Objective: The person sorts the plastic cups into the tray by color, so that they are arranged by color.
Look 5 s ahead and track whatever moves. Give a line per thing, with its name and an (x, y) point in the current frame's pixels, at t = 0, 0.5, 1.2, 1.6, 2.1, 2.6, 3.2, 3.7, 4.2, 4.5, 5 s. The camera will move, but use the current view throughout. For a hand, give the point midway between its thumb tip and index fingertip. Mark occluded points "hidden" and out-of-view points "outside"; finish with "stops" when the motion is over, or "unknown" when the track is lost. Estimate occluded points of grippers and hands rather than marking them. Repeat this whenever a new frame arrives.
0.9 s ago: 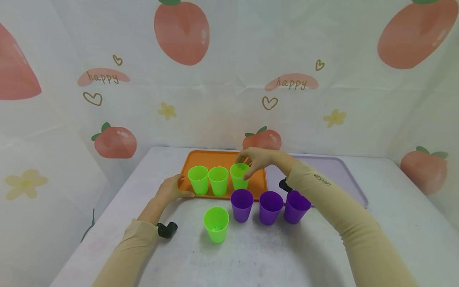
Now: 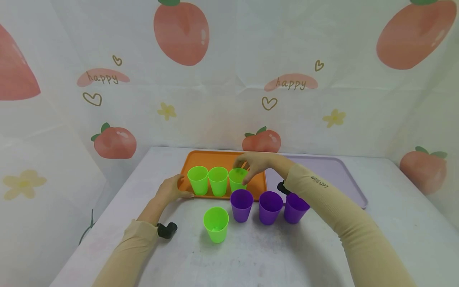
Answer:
right hand: (236, 178) (237, 164) (245, 166) (247, 174) (246, 195) (233, 219) (220, 222) (216, 220) stops

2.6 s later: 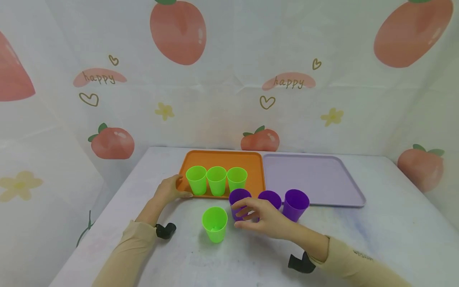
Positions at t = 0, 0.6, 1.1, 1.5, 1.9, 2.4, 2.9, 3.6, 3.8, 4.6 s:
green plastic cup: (215, 224) (215, 224) (215, 224) (215, 224) (215, 225) (216, 225) (221, 222) (230, 212) (236, 206) (263, 178)
right hand: (232, 219) (219, 222) (215, 220) (211, 220) (210, 221) (212, 221) (217, 220) (226, 210) (233, 203) (262, 174)

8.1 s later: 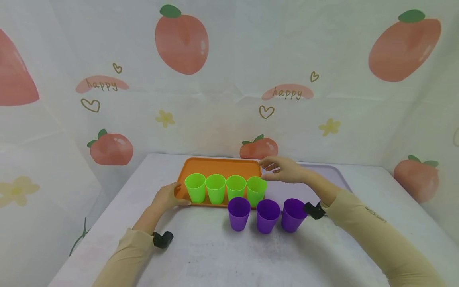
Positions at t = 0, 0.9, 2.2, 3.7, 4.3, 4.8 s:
purple plastic cup: (239, 214) (239, 214) (239, 214) (239, 213) (240, 207) (244, 195)
left hand: (181, 196) (182, 195) (195, 200) (242, 210) (243, 204) (246, 193)
right hand: (260, 173) (338, 192) (350, 206) unknown

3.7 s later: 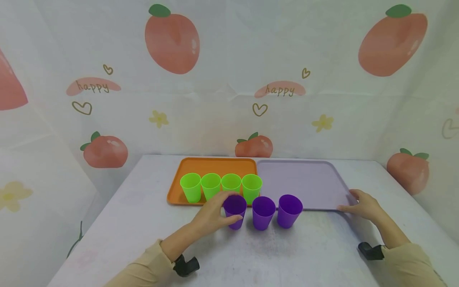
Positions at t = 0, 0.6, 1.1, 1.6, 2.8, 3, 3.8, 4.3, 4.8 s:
purple plastic cup: (235, 211) (235, 205) (238, 193) (252, 177) (275, 179) (274, 183) (273, 189) stops
left hand: (238, 208) (238, 202) (241, 191) (256, 178) (278, 177) (278, 181) (277, 187) (276, 184) (270, 183)

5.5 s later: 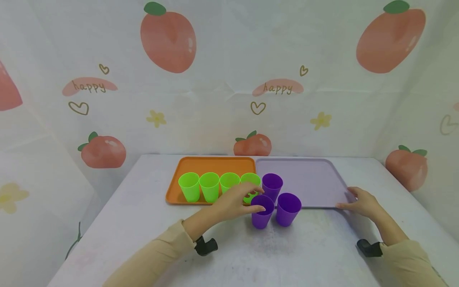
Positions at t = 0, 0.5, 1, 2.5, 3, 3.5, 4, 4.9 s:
purple plastic cup: (262, 212) (262, 212) (262, 212) (262, 209) (263, 204) (264, 197) (271, 187) (289, 171)
left hand: (262, 203) (261, 209) (263, 210) (264, 205) (264, 200) (266, 194) (273, 184) (292, 168)

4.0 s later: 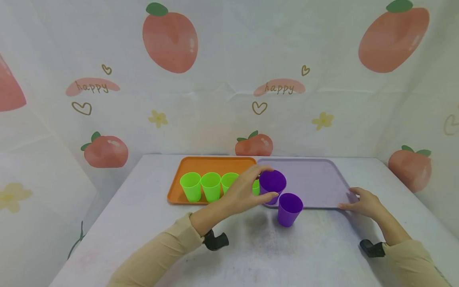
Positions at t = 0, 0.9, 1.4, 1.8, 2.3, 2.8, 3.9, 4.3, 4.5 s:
purple plastic cup: (272, 187) (290, 171) (296, 172) (296, 179) (294, 184) stops
left hand: (274, 184) (293, 168) (299, 169) (299, 177) (297, 181) (296, 185) (293, 194) (285, 207) (282, 208)

